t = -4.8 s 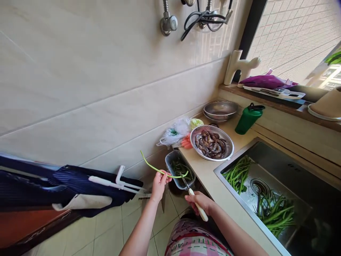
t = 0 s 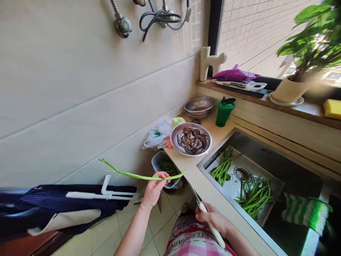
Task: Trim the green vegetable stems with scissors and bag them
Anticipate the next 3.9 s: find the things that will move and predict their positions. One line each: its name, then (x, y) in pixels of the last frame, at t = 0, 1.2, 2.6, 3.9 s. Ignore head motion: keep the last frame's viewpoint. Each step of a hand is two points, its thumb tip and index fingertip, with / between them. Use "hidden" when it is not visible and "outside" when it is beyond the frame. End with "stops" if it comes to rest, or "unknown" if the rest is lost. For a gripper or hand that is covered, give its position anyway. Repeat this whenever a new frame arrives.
white-handled scissors: (202, 208) (205, 202) outside hidden
green vegetable stem: (143, 177) (178, 160) hidden hidden
left hand: (167, 180)/(165, 180) (189, 178)/(189, 177) (238, 169)/(231, 170) (157, 173)/(157, 172)
right hand: (199, 218)/(199, 215) (199, 207)/(201, 205) outside unknown

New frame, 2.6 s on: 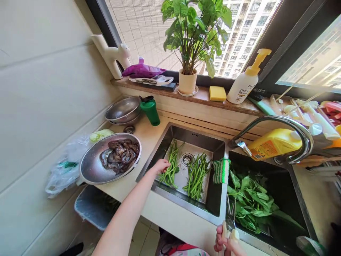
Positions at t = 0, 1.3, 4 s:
white-handled scissors: (230, 229) hidden (190, 226)
left hand: (175, 164)/(170, 167) (60, 237)/(63, 233) (147, 179)/(149, 179)

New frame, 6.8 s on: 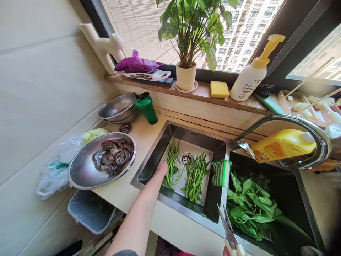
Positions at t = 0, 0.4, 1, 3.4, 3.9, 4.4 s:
white-handled scissors: hidden (225, 242) (185, 240) hidden hidden (213, 250)
green vegetable stem: hidden (171, 157) (143, 170) hidden hidden hidden
left hand: (170, 165)/(170, 164) (166, 167)/(166, 167) (146, 183)/(146, 183) (177, 171)/(175, 170) (175, 168)/(175, 171) (181, 179)/(181, 180)

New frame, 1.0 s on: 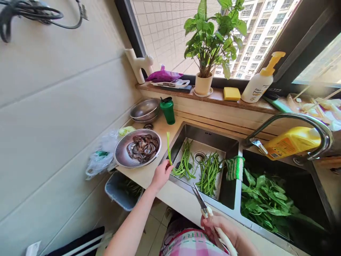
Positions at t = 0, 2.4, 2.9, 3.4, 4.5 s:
white-handled scissors: (207, 211) hidden hidden (231, 217) (131, 212)
green vegetable stem: hidden hidden (190, 159) (197, 159) (88, 247)
left hand: (173, 166)/(172, 166) (193, 165)/(190, 165) (192, 161)/(192, 164) (199, 167)/(200, 168) (107, 205)/(106, 206)

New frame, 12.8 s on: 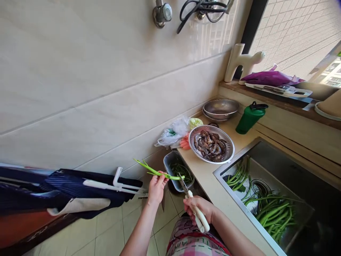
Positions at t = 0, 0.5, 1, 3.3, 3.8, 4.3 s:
white-handled scissors: (190, 197) (188, 192) (188, 192) hidden hidden outside
green vegetable stem: (158, 173) (160, 165) (164, 162) hidden hidden hidden
green vegetable stem: hidden hidden hidden (252, 177) (254, 175) (263, 171)
left hand: (164, 175)/(162, 174) (167, 168)/(166, 168) (172, 168)/(171, 167) (246, 174)/(244, 174) (256, 191)/(253, 189) (271, 187)/(265, 185)
right hand: (184, 200)/(185, 208) (184, 197)/(187, 197) (185, 198)/(189, 198) unknown

